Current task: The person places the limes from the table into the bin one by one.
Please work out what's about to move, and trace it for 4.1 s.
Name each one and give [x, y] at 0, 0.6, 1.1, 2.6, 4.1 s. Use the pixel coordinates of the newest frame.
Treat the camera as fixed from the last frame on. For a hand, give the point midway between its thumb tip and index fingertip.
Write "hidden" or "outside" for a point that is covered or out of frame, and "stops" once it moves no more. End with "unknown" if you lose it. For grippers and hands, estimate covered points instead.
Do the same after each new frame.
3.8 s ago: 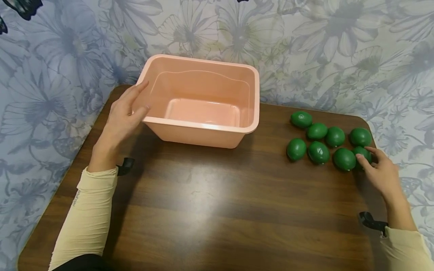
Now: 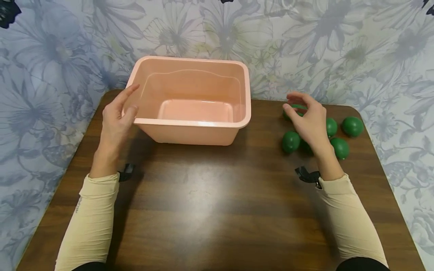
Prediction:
green lime: [352, 126] [352, 126] [351, 127] [357, 130] [340, 99]
left hand: [131, 94] [131, 92] [130, 93] [128, 108] [131, 105]
right hand: [281, 99] [350, 108] [348, 120] [352, 122] [334, 94]

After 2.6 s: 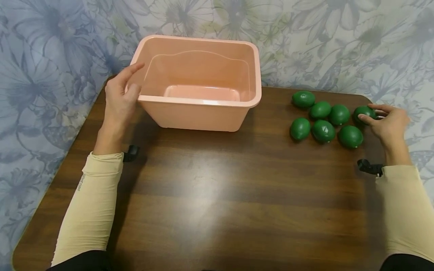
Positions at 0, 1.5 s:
green lime: [365, 115] [348, 76]
right hand: [360, 108] [343, 72]

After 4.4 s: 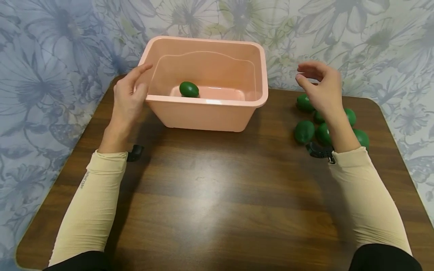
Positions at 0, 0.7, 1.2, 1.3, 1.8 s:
right hand: [291, 70] [325, 83] [340, 99] [342, 102] [341, 109]

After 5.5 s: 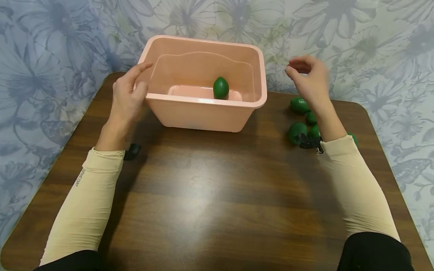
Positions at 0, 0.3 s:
right hand: [281, 65] [300, 76]

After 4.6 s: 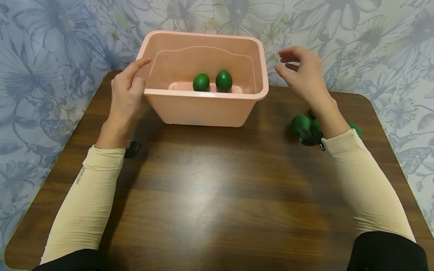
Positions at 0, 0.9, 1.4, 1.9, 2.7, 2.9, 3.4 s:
green lime: [312, 114] [312, 114] [318, 107] [313, 106] [312, 69] [304, 60] [282, 44]
right hand: [271, 60] [305, 87] [314, 98] [311, 100] [312, 65] [305, 58] [286, 44]

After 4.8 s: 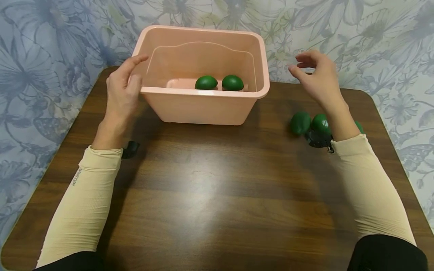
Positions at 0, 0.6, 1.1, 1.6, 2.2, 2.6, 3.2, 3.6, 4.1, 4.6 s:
green lime: [359, 128] [359, 128] [359, 128] [359, 128] [337, 123] [338, 113] [323, 86] [313, 73] [290, 51] [259, 43]
right hand: [287, 61] [307, 86] [325, 97] [336, 110] [336, 121] [341, 111] [328, 85] [316, 74] [297, 53] [263, 45]

